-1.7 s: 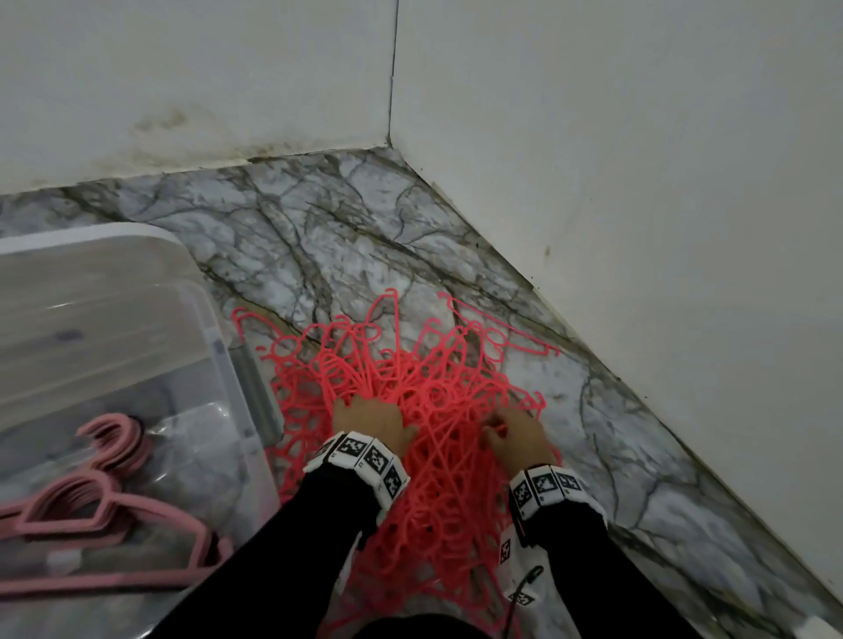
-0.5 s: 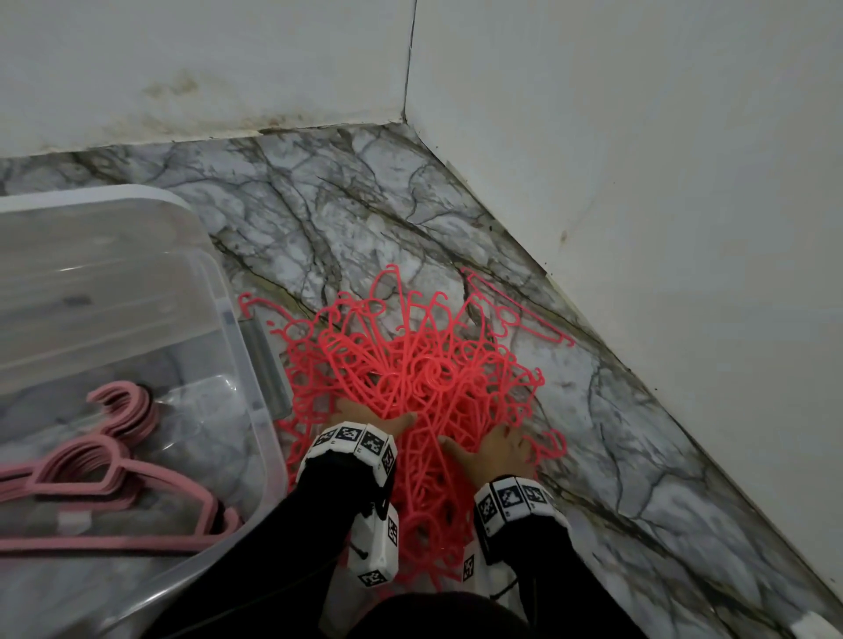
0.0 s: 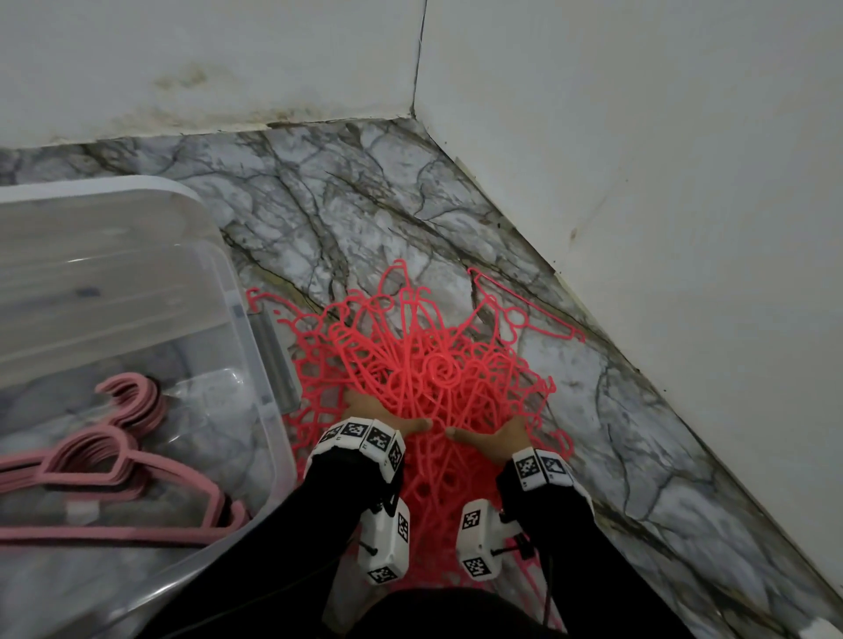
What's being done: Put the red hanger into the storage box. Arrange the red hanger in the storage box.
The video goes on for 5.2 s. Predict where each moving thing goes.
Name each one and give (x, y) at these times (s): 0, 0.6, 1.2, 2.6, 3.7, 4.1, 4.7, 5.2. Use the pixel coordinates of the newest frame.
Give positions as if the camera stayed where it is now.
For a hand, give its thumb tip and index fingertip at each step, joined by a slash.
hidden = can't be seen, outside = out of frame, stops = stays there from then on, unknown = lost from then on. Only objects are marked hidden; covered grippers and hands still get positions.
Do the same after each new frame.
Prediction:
tangled bunch of red hangers: (424, 372) (429, 366) (426, 370) (545, 156) outside outside outside outside
left hand: (432, 416)/(354, 403) (435, 429)/(367, 393) (435, 430)/(367, 393) (506, 269)/(417, 205) unknown
right hand: (442, 428)/(510, 420) (447, 438)/(507, 414) (432, 427)/(498, 400) (539, 258)/(615, 203) outside outside outside outside/(55, 415)

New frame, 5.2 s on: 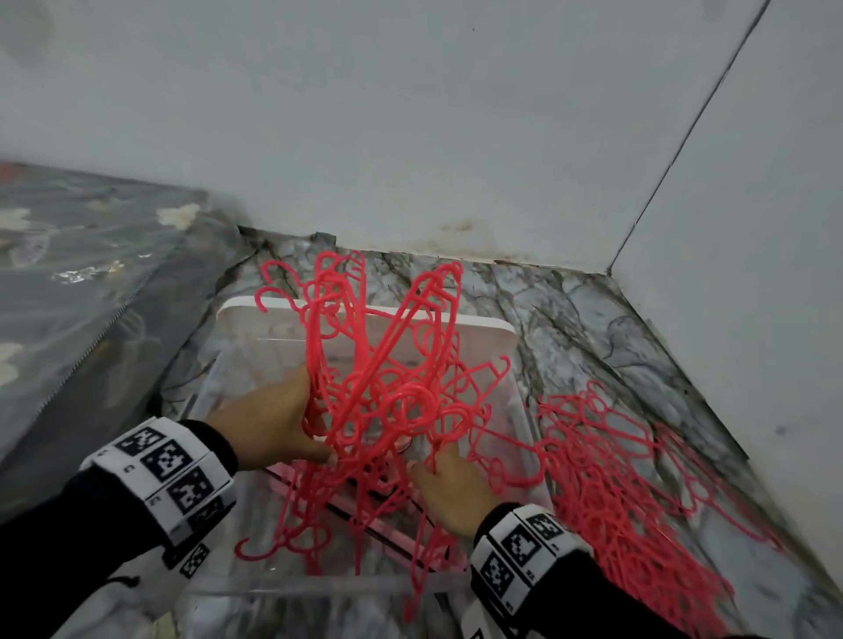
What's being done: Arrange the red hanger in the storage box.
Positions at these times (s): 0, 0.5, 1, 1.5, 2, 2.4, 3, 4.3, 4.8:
tangled bunch of red hangers: (378, 402) (384, 413) (391, 420) (381, 412) (375, 428) (376, 416) (379, 423) (377, 459) (374, 461)
left hand: (336, 456)/(330, 384) (342, 444)/(337, 363) (349, 449)/(345, 379) (330, 431)/(333, 380) (360, 438)/(343, 404) (342, 412)/(328, 380) (333, 413)/(321, 379) (351, 478)/(338, 484) (348, 486)/(327, 491)
right hand: (409, 453)/(431, 443) (437, 469)/(441, 475) (467, 365)/(493, 280) (451, 429)/(445, 417) (445, 423)/(422, 417) (423, 483)/(429, 440) (398, 483)/(413, 439) (449, 446)/(441, 415) (551, 461)/(545, 450)

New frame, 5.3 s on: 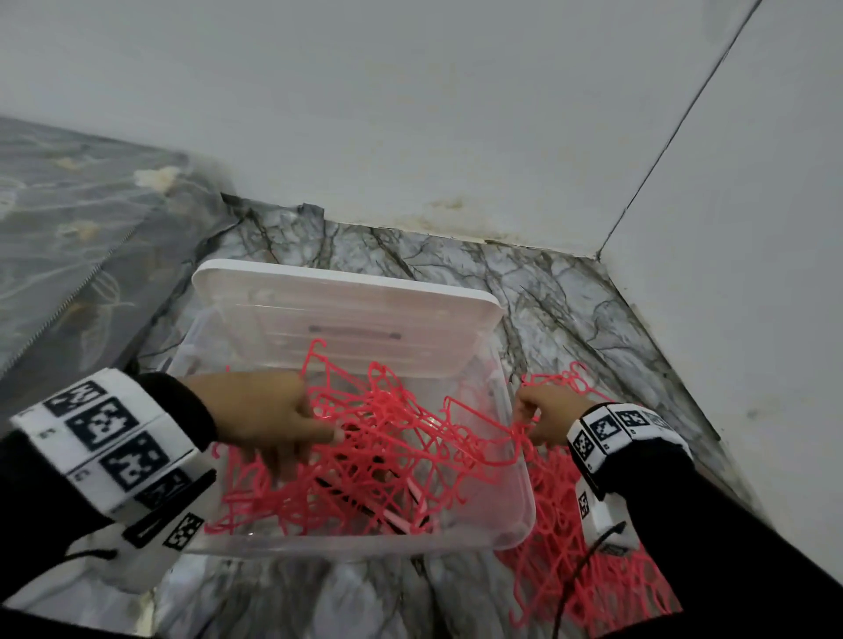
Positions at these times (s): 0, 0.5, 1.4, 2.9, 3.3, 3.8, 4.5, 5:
tangled bunch of red hangers: (362, 451) (373, 439) (378, 455) (352, 461) (340, 454) stops
red plastic hanger: hidden hidden hidden (402, 403) (389, 384) (392, 357) (397, 342) (395, 325)
left hand: (345, 435)/(299, 460) (433, 472)/(433, 444) (401, 442)/(410, 445) (381, 397)/(388, 380) (364, 306)/(365, 304) (330, 279)/(327, 271) (314, 298)/(304, 277) (297, 297)/(304, 281)
right hand: (529, 432)/(520, 420) (517, 394)/(516, 395) (526, 422)/(525, 417) (420, 361)/(421, 360) (408, 391)/(414, 385) (421, 366)/(430, 351) (422, 346)/(424, 355) (438, 344)/(418, 336)

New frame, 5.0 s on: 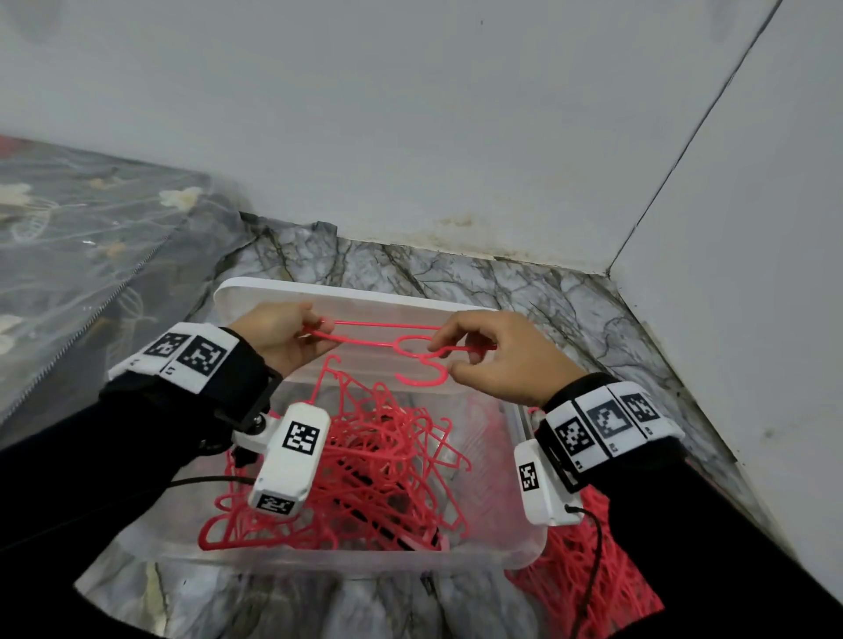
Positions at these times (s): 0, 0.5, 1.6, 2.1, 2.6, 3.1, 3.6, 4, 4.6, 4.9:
red plastic hanger: (408, 343) (383, 336) (296, 284) (305, 304) (303, 318) (304, 305) (387, 342) (381, 347) stops
red plastic hanger: hidden hidden (385, 405) (368, 442) (377, 450) (381, 402) (387, 394) (381, 395) (359, 407) (364, 401)
left hand: (314, 314)/(322, 299) (362, 315)/(359, 320) (268, 252)/(256, 267) (280, 272)/(271, 284) (281, 285)/(267, 296) (280, 276)/(271, 287) (381, 329)/(371, 342) (371, 317)/(366, 339) (369, 323)/(356, 340) (375, 328)/(365, 339)
right hand: (450, 362)/(431, 354) (408, 325)/(403, 309) (451, 383)/(447, 384) (420, 411)/(429, 424) (436, 441)/(440, 451) (453, 370)/(440, 375) (463, 371)/(452, 374) (388, 391)/(380, 387) (366, 402)/(359, 402) (371, 395)/(363, 396)

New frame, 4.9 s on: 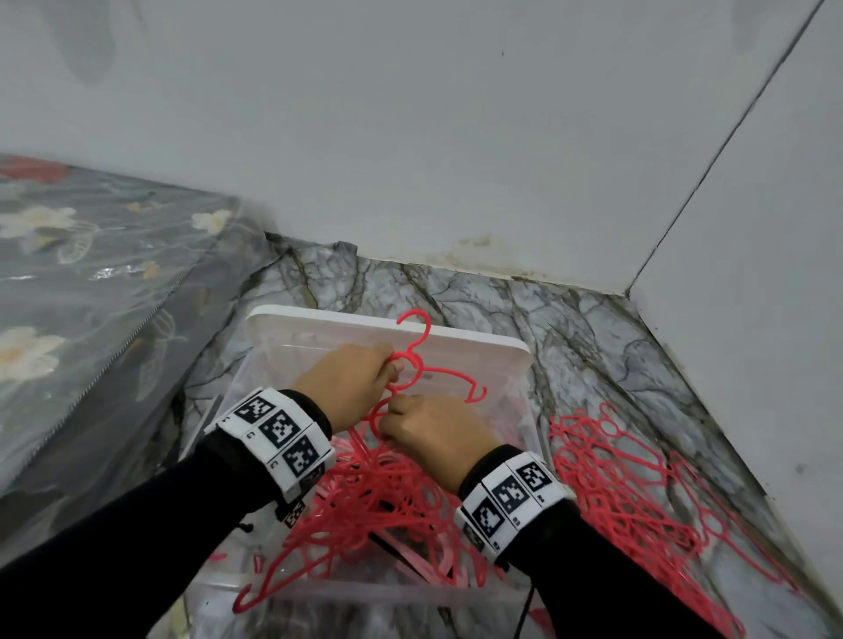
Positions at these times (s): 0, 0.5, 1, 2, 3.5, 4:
red plastic hanger: (400, 382) (413, 381) (384, 352) (405, 360) (383, 335) (396, 328)
red plastic hanger: (389, 432) (389, 418) (389, 404) (414, 413) (429, 385) (424, 375)
left hand: (400, 360)/(389, 369) (419, 364)/(405, 376) (382, 336)/(377, 354) (399, 342)/(396, 365) (397, 339)/(371, 345) (396, 318)/(379, 339)
right hand: (396, 427)/(387, 426) (388, 430)/(384, 426) (401, 420)/(398, 418) (370, 431)/(371, 438) (453, 367)/(451, 370) (447, 358)/(438, 348)

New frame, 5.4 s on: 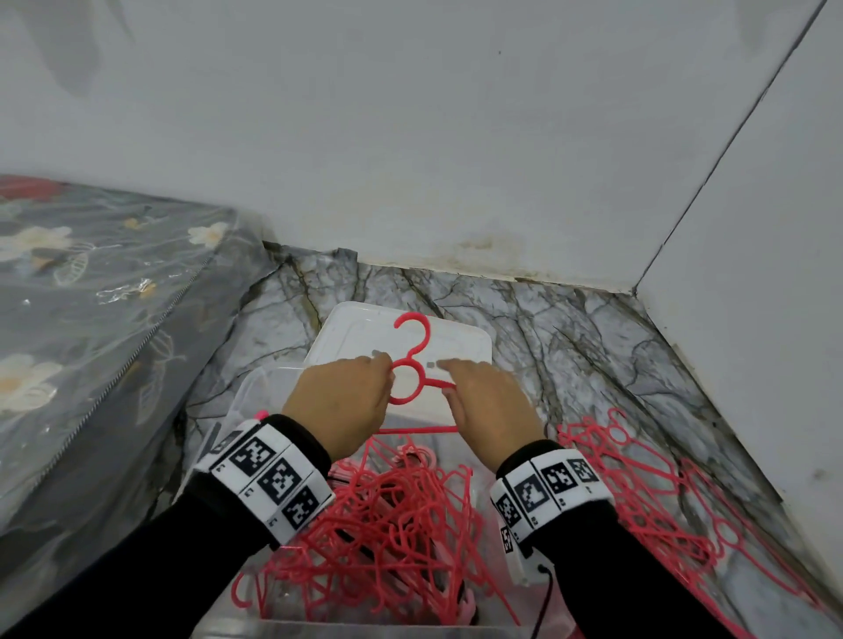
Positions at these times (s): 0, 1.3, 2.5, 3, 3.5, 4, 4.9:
red plastic hanger: (404, 398) (381, 355) (402, 340) (396, 337) (398, 349) (397, 349) (418, 384)
red plastic hanger: (404, 399) (381, 357) (404, 342) (398, 339) (400, 350) (397, 350) (418, 385)
red plastic hanger: hidden (425, 428) (411, 393) (403, 399) (409, 404) (429, 425) (420, 389)
left hand: (395, 367)/(380, 372) (400, 362)/(371, 346) (390, 352)/(391, 350) (378, 360)/(389, 362) (393, 355)/(388, 353) (397, 326)/(376, 354) (406, 368)/(402, 380)
right hand: (443, 382)/(436, 361) (447, 396)/(434, 397) (421, 438)/(423, 436) (388, 470)/(403, 485) (415, 394)/(426, 395) (456, 377)/(459, 373) (462, 372)/(461, 359)

